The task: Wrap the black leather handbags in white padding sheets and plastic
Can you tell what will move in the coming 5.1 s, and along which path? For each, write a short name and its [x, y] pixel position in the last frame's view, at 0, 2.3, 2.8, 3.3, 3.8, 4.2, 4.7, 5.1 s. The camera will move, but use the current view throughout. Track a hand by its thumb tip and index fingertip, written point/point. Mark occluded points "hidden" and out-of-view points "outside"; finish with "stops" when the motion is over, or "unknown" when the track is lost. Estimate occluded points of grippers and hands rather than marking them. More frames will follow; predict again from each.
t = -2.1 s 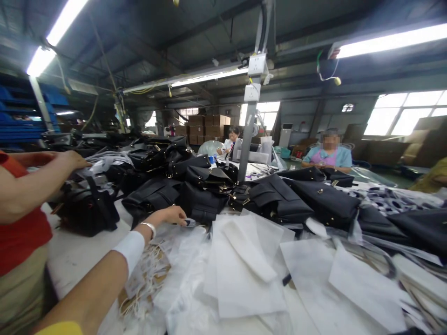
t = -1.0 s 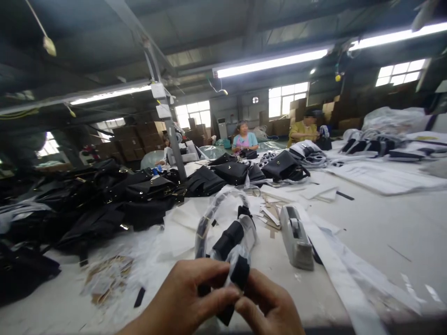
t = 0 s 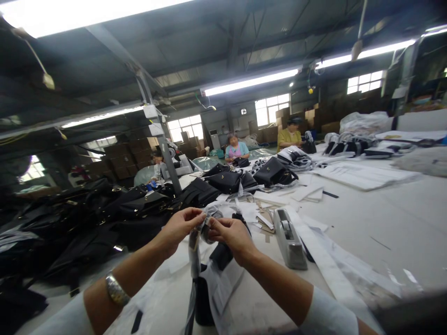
black handbag wrapped in white padding: [217, 270] [225, 254] [225, 254] [223, 257] [223, 259] [223, 257] [221, 263] [221, 261]
brown cardboard strip: hidden hidden hidden hidden [259, 224] [253, 225] [222, 234] [216, 230]
left hand: [209, 214]/[207, 216] [207, 220]/[208, 223] [207, 221]/[208, 223] [209, 220]/[209, 221] [209, 220]/[209, 222] [209, 221]/[210, 222] [214, 223]/[215, 223] [213, 224]/[213, 221]
right hand: [209, 217]/[206, 226] [256, 221]/[259, 215] [256, 221]/[259, 217] [264, 213]/[265, 214] [256, 235]/[259, 231] [258, 230]/[257, 238] [222, 234]/[223, 244] [219, 230]/[213, 232]

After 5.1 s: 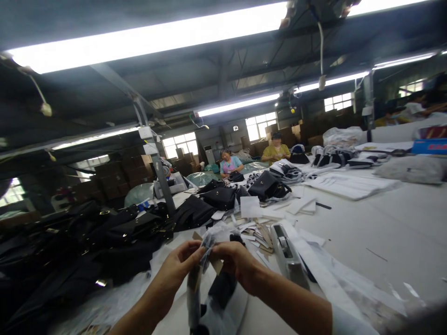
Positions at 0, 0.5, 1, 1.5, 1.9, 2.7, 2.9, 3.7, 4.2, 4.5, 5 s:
black handbag wrapped in white padding: [218, 290] [213, 296] [212, 298] [209, 302] [211, 298] [217, 297] [217, 297] [216, 300] [223, 297] [224, 300] [217, 299]
brown cardboard strip: [210, 254] [204, 248] [197, 245] [204, 252] [198, 244] [201, 245] [205, 246] [204, 252] hidden hidden hidden
left hand: [206, 247]/[207, 244] [206, 246]/[205, 245] [201, 245]/[200, 239] [198, 246]/[206, 246] [205, 249]/[210, 245] [210, 250]/[208, 251] [211, 251]/[210, 252] [206, 250]/[208, 250] [203, 266]/[205, 247] [209, 271]/[206, 247] [211, 251]/[211, 246]
right hand: [213, 254]/[207, 257] [205, 242]/[206, 253] [200, 241]/[201, 250] [217, 250]/[209, 248] [211, 254]/[210, 248] [210, 246]/[212, 252] [210, 244]/[214, 249] [209, 247]/[211, 252] [207, 248]/[209, 253] [209, 252]/[209, 259] [210, 254]/[205, 254]

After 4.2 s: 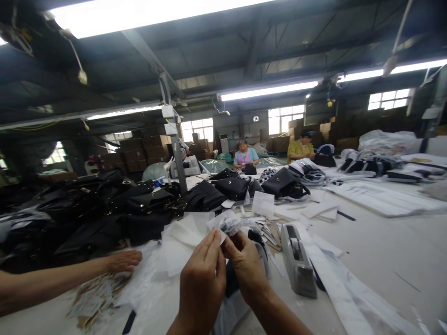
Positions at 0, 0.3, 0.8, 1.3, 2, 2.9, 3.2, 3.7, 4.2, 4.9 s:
black handbag wrapped in white padding: [234, 284] [235, 287] [227, 284] [232, 271] [230, 271] [224, 277] stops
brown cardboard strip: hidden hidden hidden [222, 237] [221, 238] [223, 239] [225, 241] [227, 243] [227, 247] [223, 242]
piece of clear tape: hidden hidden hidden hidden [301, 270] [226, 239] [226, 241] [231, 245] hidden hidden
left hand: [216, 250]/[220, 233] [221, 256]/[220, 233] [226, 238]/[225, 233] [225, 235]/[222, 231] [224, 236]/[221, 231] [228, 242]/[225, 235] [228, 246]/[226, 236] [228, 248]/[225, 238] [229, 250]/[228, 242] [227, 245]/[222, 236]
right hand: [222, 235]/[222, 239] [224, 239]/[222, 245] [225, 240]/[219, 239] [303, 255]/[305, 266] [302, 273]/[302, 277] [227, 239]/[229, 254] [226, 240]/[234, 260] [231, 253]/[231, 260] [230, 250]/[225, 247] [230, 243]/[222, 236]

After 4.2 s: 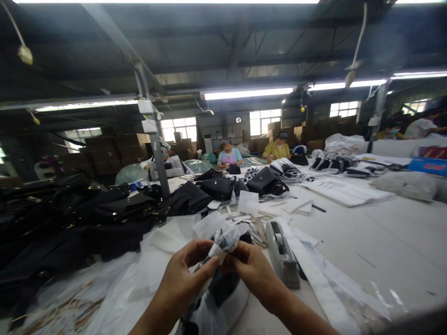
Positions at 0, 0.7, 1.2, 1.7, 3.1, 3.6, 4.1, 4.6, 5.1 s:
black handbag wrapped in white padding: [218, 290] [217, 287] [215, 290] [203, 300] [216, 280] stops
brown cardboard strip: [217, 253] [212, 248] [215, 250] [194, 264] hidden hidden hidden hidden hidden
paper hang tag with string: hidden hidden hidden hidden outside [87, 308] [112, 265] outside [231, 308]
left hand: [219, 257]/[218, 247] [217, 252]/[211, 242] [217, 252]/[211, 243] [187, 269]/[190, 248] outside unknown
right hand: [220, 256]/[215, 253] [220, 248]/[211, 241] [224, 250]/[217, 248] [218, 248]/[211, 248] unknown

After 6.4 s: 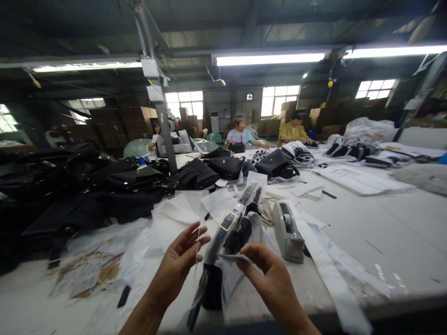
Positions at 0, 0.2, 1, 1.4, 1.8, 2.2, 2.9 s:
paper hang tag with string: [235, 257] [229, 249] [225, 249] [228, 260] [187, 275] [201, 289] [220, 310]
left hand: [201, 243]/[196, 224] [215, 257]/[212, 229] [202, 270]/[229, 247] [211, 275]/[222, 248] [184, 278]/[177, 269] unknown
right hand: [237, 260]/[239, 257] [227, 254]/[228, 247] [218, 269]/[212, 235] [236, 251]/[233, 237] [228, 262]/[223, 255] [219, 259]/[215, 250] [216, 253]/[214, 235]

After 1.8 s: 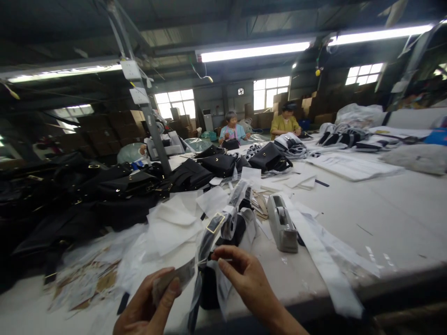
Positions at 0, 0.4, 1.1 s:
paper hang tag with string: [176, 278] [191, 291] [213, 308]
right hand: [218, 261]/[214, 254] [210, 259]/[207, 251] [205, 254]/[204, 235]

